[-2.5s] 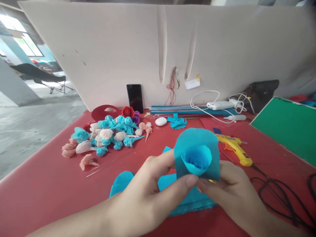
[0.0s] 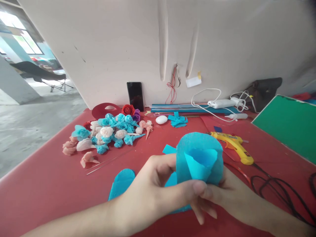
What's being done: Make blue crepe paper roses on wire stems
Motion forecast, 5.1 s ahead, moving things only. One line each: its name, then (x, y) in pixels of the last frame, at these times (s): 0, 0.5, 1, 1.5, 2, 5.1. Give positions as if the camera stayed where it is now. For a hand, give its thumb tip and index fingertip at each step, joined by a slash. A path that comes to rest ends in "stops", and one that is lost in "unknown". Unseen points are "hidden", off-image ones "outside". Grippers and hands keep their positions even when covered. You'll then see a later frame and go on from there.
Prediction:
blue crepe paper rose with outer petal: (200, 161) (198, 160) (192, 155) (192, 157) (188, 173) (199, 198)
left hand: (211, 186)/(210, 193) (204, 184)/(201, 205) (199, 173)/(202, 186) (185, 182)/(204, 158) (190, 198)/(194, 135) (190, 189)/(203, 193)
right hand: (193, 188)/(196, 209) (193, 187)/(192, 206) (189, 177)/(187, 196) (194, 173)/(199, 195) (198, 191)/(212, 217) (200, 198)/(199, 210)

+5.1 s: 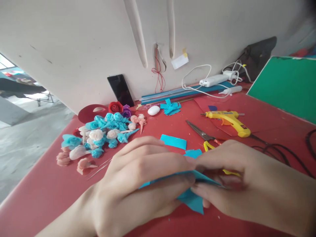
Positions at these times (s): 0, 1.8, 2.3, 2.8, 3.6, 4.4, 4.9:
blue crepe paper rose with outer petal: (190, 186) (182, 196) (178, 187) (178, 187) (176, 180) (183, 194) (176, 181)
left hand: (178, 180)/(191, 181) (175, 190)/(179, 202) (175, 180)/(184, 194) (178, 181)/(185, 192) (184, 179)/(188, 185) (190, 208)/(187, 203) unknown

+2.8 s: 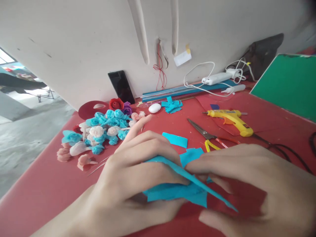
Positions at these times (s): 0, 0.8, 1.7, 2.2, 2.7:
blue crepe paper rose with outer petal: (180, 186) (178, 178) (186, 193) (178, 179) (172, 168)
left hand: (181, 180)/(189, 191) (187, 177)/(191, 184) (194, 208)/(189, 202) unknown
right hand: (190, 209)/(189, 186) (216, 178)/(218, 201) (190, 162)/(201, 182) (206, 133)/(205, 144) (259, 88)/(253, 88)

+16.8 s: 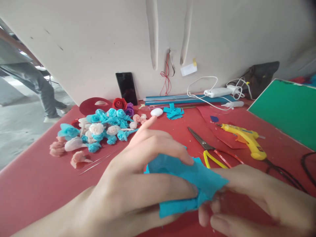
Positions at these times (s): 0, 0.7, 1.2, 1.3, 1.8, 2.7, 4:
blue crepe paper rose with outer petal: (188, 184) (189, 177) (192, 179) (192, 178) (191, 159) (188, 155) (185, 157)
left hand: (180, 202)/(197, 199) (187, 195)/(192, 205) (188, 205)/(193, 207) (189, 205)/(193, 204) (194, 197)/(191, 154) (192, 183)/(182, 157) (198, 189)/(193, 197)

